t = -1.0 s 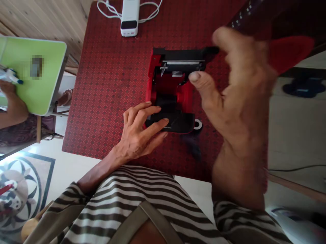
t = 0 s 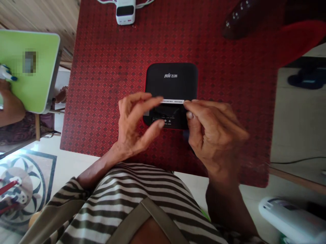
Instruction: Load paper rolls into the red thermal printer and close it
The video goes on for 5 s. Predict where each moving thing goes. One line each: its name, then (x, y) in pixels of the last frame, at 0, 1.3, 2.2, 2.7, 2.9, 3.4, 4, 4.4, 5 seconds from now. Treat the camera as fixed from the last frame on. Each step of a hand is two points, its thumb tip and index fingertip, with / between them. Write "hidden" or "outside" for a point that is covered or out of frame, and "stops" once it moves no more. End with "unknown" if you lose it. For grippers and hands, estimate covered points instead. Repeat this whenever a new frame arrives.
red and black thermal printer lid: (172, 83) (181, 49) stops
black paper roll with white end: hidden hidden hidden (163, 92) (162, 93) (255, 60) (200, 79) stops
black paper roll with white end: (198, 120) (198, 120) (198, 120) (198, 120) (198, 120) (198, 120) (198, 120) (198, 120) (204, 97)
left hand: (161, 120)/(161, 98) (146, 109)/(145, 88) (148, 113)/(143, 92) (164, 136)/(145, 88) (164, 137)/(145, 88) (162, 134)/(144, 88) stops

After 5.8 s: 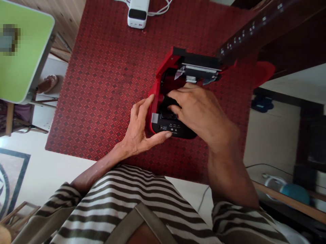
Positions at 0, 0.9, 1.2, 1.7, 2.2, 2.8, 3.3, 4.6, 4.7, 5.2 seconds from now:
red and black thermal printer lid: (200, 66) (200, 66) (200, 66) (200, 66) (185, 92) (183, 93) (183, 94) (183, 94) (184, 91) (200, 67)
black paper roll with white end: (170, 102) (203, 93) stops
left hand: (170, 141)/(155, 95) (173, 141)/(162, 97) (176, 131)/(178, 120) (172, 127)/(175, 124) (167, 131)/(176, 125) (153, 108)/(146, 86) (157, 116)/(152, 92) (155, 114)/(154, 93) (154, 115)/(154, 93) (152, 118)/(151, 94)
right hand: (173, 104)/(166, 107) (177, 114)/(170, 120) (179, 122)/(174, 127) (221, 64)/(225, 28) (190, 115)/(179, 109) (188, 122)/(180, 110) (206, 128)/(210, 107) (201, 129)/(203, 115) (203, 130)/(204, 116) (206, 116)/(201, 105)

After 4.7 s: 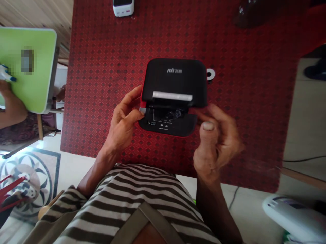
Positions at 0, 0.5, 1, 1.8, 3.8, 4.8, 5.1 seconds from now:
red and black thermal printer lid: (174, 80) (186, 47) stops
black paper roll with white end: (210, 75) (210, 75) (210, 75) (210, 75) (221, 98) (162, 91) (161, 93)
black paper roll with white end: (164, 97) (164, 97) (164, 92) (216, 94) hidden hidden hidden
left hand: (145, 111)/(145, 87) (144, 115)/(143, 89) (145, 113)/(144, 92) (144, 113)/(144, 92) (147, 124)/(141, 92) (155, 113)/(160, 109) (161, 116)/(159, 111)
right hand: (202, 122)/(205, 106) (202, 106)/(191, 94) (162, 96)/(156, 95) (197, 104)/(197, 84) (190, 112)/(199, 92) (171, 91)/(164, 96) (168, 91)/(160, 98)

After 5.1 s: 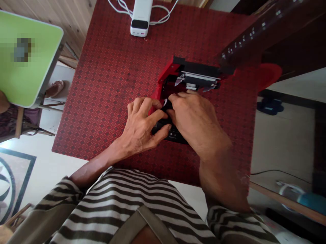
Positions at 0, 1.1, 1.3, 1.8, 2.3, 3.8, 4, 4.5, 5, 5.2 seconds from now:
red and black thermal printer lid: (200, 73) (200, 73) (200, 73) (199, 76) (185, 96) (182, 99) stops
black paper roll with white end: (168, 104) (173, 107) stops
left hand: (169, 124)/(166, 119) (169, 114)/(169, 117) (175, 121)/(173, 121) (200, 85)/(188, 59) (174, 142)/(175, 106) (157, 117)/(156, 96) (155, 115)/(155, 95) (158, 121)/(156, 93) (157, 122)/(160, 95) (158, 121)/(159, 94)
right hand: (174, 104)/(166, 109) (174, 121)/(161, 116) (176, 118)/(163, 126) (177, 125)/(165, 127) (178, 127)/(165, 125) (194, 130)/(189, 125) (197, 129)/(191, 126) (194, 129)/(189, 121) (194, 129)/(189, 122) (197, 129)/(193, 120)

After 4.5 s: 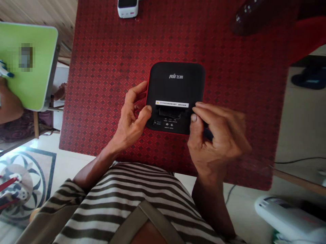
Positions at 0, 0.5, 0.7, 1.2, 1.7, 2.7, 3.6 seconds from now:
black paper roll with white end: (166, 97) (166, 97) (166, 97) (166, 97) (165, 91) (169, 94) (217, 78)
left hand: (152, 112)/(147, 82) (149, 113)/(150, 82) (150, 112)/(150, 82) (148, 109)/(143, 79) (149, 112)/(146, 87) (149, 112)/(148, 88) (146, 110)/(145, 88)
right hand: (193, 116)/(184, 108) (192, 117)/(184, 110) (195, 116)/(188, 107) (202, 114)/(196, 100) (166, 95)/(156, 92) (168, 94)/(159, 94) (203, 86)/(212, 77)

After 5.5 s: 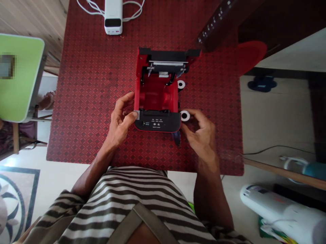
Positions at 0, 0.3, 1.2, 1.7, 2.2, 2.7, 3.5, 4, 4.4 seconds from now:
black paper roll with white end: (184, 117) (203, 108) (154, 99) (156, 99) (154, 103) (154, 101) (155, 99) (154, 101) (153, 103)
left hand: (137, 113)/(135, 95) (137, 113)/(136, 95) (138, 113)/(137, 96) (138, 113)/(137, 96) (138, 113)/(134, 93) (149, 111)/(146, 107) (154, 110)/(153, 107) (153, 119)/(155, 116) (144, 81)/(146, 33)
right hand: (177, 122)/(177, 114) (185, 117)/(186, 106) (157, 101)/(153, 105) (155, 100)/(153, 101) (159, 105)/(146, 101) (153, 112)/(144, 112) (163, 98)/(158, 107) (166, 111)/(151, 116) (164, 122)/(152, 126)

